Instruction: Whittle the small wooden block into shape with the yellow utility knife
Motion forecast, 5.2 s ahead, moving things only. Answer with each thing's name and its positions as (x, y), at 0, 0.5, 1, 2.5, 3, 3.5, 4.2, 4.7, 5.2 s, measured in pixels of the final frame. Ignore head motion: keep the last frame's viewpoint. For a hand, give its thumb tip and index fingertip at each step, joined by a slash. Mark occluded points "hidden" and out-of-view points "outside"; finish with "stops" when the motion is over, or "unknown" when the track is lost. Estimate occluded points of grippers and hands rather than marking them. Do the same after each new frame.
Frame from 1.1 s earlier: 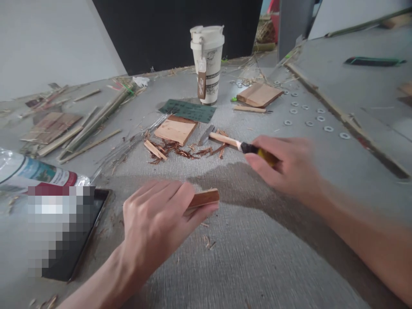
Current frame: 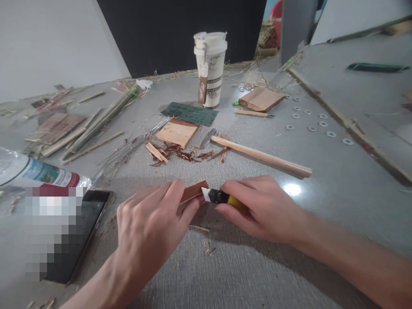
small wooden block: (189, 193) (189, 193) (189, 193) (196, 199) (196, 200) (195, 199) (203, 204) (200, 205) (201, 197)
yellow and black utility knife: (232, 200) (232, 199) (232, 198) (244, 183) (240, 201) (241, 192) (253, 182) (249, 192) (259, 200)
left hand: (192, 195)/(179, 204) (195, 196)/(179, 204) (196, 196)/(178, 206) (205, 203)/(182, 214) (198, 202)/(183, 215) (203, 202)/(183, 213) (208, 202)/(200, 193) (211, 220)/(202, 208) (188, 205)/(183, 187)
right hand: (218, 207)/(228, 203) (218, 206)/(229, 203) (218, 206)/(229, 203) (229, 188)/(238, 189) (229, 211)/(238, 209) (228, 198)/(240, 198) (226, 195)/(233, 184) (229, 198)/(226, 194) (240, 198)/(228, 194)

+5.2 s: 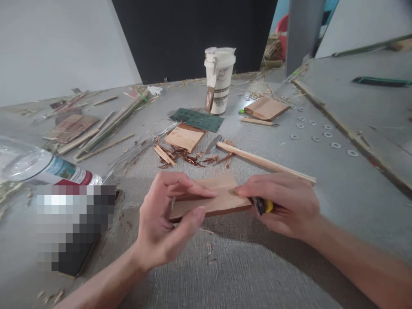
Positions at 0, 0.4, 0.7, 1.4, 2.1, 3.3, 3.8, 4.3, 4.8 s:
small wooden block: (209, 199) (218, 206) (210, 205) (189, 189) (190, 206) (192, 208) (191, 210) stops
yellow and black utility knife: (264, 205) (269, 189) (260, 184) (240, 190) (218, 218) stops
left hand: (198, 206)/(195, 188) (210, 216)/(228, 198) (206, 212)/(212, 197) (189, 191)/(187, 191) (178, 209)/(182, 224) (182, 215)/(190, 203) unknown
right hand: (246, 203)/(234, 197) (247, 192)/(243, 184) (238, 185)/(232, 175) (230, 193)/(227, 191) (217, 220)/(221, 239) (214, 226)/(215, 240) (214, 227)/(214, 240) (214, 224)/(215, 234) (217, 228)/(217, 238)

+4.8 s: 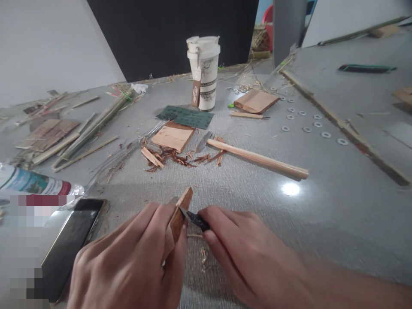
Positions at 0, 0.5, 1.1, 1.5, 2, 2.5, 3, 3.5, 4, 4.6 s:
yellow and black utility knife: (205, 226) (204, 219) (204, 217) (204, 216) (204, 215) (208, 203) (206, 215) (207, 208) (208, 203) (209, 208)
right hand: (206, 237)/(207, 248) (206, 230)/(207, 239) (204, 228)/(205, 235) (204, 226)/(208, 234) (206, 226)/(210, 235) (205, 213)/(213, 224) (205, 223)/(210, 232) (205, 216)/(211, 227) (212, 215)/(216, 222) (208, 218)/(213, 226)

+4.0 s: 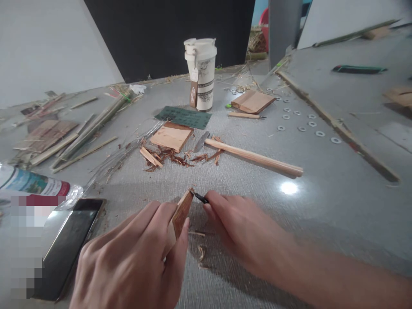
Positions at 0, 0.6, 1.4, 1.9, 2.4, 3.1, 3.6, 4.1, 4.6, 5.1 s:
small wooden block: (180, 219) (177, 217) (177, 217) (178, 217) (177, 218) (178, 218) (178, 218) (177, 217) (176, 216) (175, 205)
yellow and black utility knife: (206, 201) (206, 205) (205, 206) (208, 199) (206, 205) (206, 205) (206, 208) (206, 207) (206, 205) (215, 186)
left hand: (183, 223)/(180, 221) (178, 221)/(174, 228) (181, 221)/(176, 224) (180, 222)/(175, 224) (180, 221)/(176, 224) (179, 221)/(180, 213) (180, 220)/(175, 225) (179, 222)/(180, 209) (178, 220)/(171, 231) (176, 205)/(179, 204)
right hand: (210, 212)/(214, 219) (205, 214)/(210, 223) (205, 215)/(210, 224) (208, 212)/(216, 221) (205, 214)/(213, 225) (205, 212)/(213, 225) (205, 215)/(212, 226) (205, 215)/(213, 225) (205, 211)/(212, 221) (215, 188)/(225, 205)

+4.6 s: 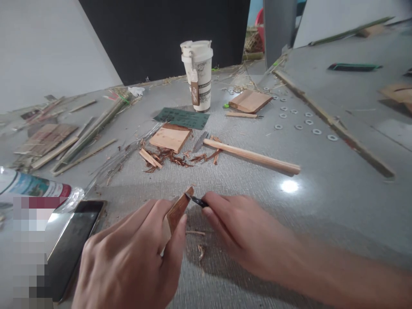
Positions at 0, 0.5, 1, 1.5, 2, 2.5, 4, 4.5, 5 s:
small wooden block: (176, 215) (174, 204) (188, 210) (186, 209) (180, 207) (187, 204) stops
yellow and black utility knife: (205, 204) (213, 185) (234, 195) (231, 197) (234, 202) (234, 195) stops
left hand: (177, 219)/(171, 230) (175, 204)/(178, 204) (179, 190)/(183, 176) (167, 181)/(173, 177) (152, 174)/(168, 173) (161, 195)/(172, 165) (155, 192)/(173, 166) (155, 196)/(175, 170) (151, 192)/(176, 168)
right hand: (203, 210)/(211, 220) (213, 187)/(223, 204) (208, 186)/(218, 191) (209, 185)/(220, 190) (214, 203)/(215, 193) (212, 185)/(221, 189) stops

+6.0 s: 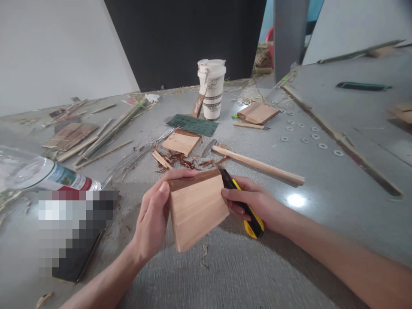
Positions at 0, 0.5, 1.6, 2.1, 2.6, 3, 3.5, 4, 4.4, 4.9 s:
small wooden block: (197, 209) (208, 224) (200, 217) (196, 199) (192, 191) (192, 190) (192, 193) (216, 242) (196, 200) (198, 204)
yellow and black utility knife: (241, 202) (243, 202) (243, 192) (242, 193) (236, 203) (234, 206) (235, 209) (273, 157) (240, 204) (236, 221)
left hand: (166, 181)/(192, 175) outside/(193, 172) (216, 250)/(197, 175) (214, 223)/(191, 169) (206, 206)/(185, 167) (204, 204)/(185, 167) (207, 210)/(188, 170) (214, 271)/(218, 195) (200, 226)/(202, 177) (201, 231)/(204, 182)
right hand: (219, 192)/(230, 197) (223, 192)/(230, 198) (225, 178)/(221, 179) (224, 178)/(220, 182) (224, 208)/(224, 207) (221, 213)/(227, 209) (223, 215)/(230, 211) (253, 164)/(255, 170) (228, 212)/(233, 207) (226, 232)/(235, 221)

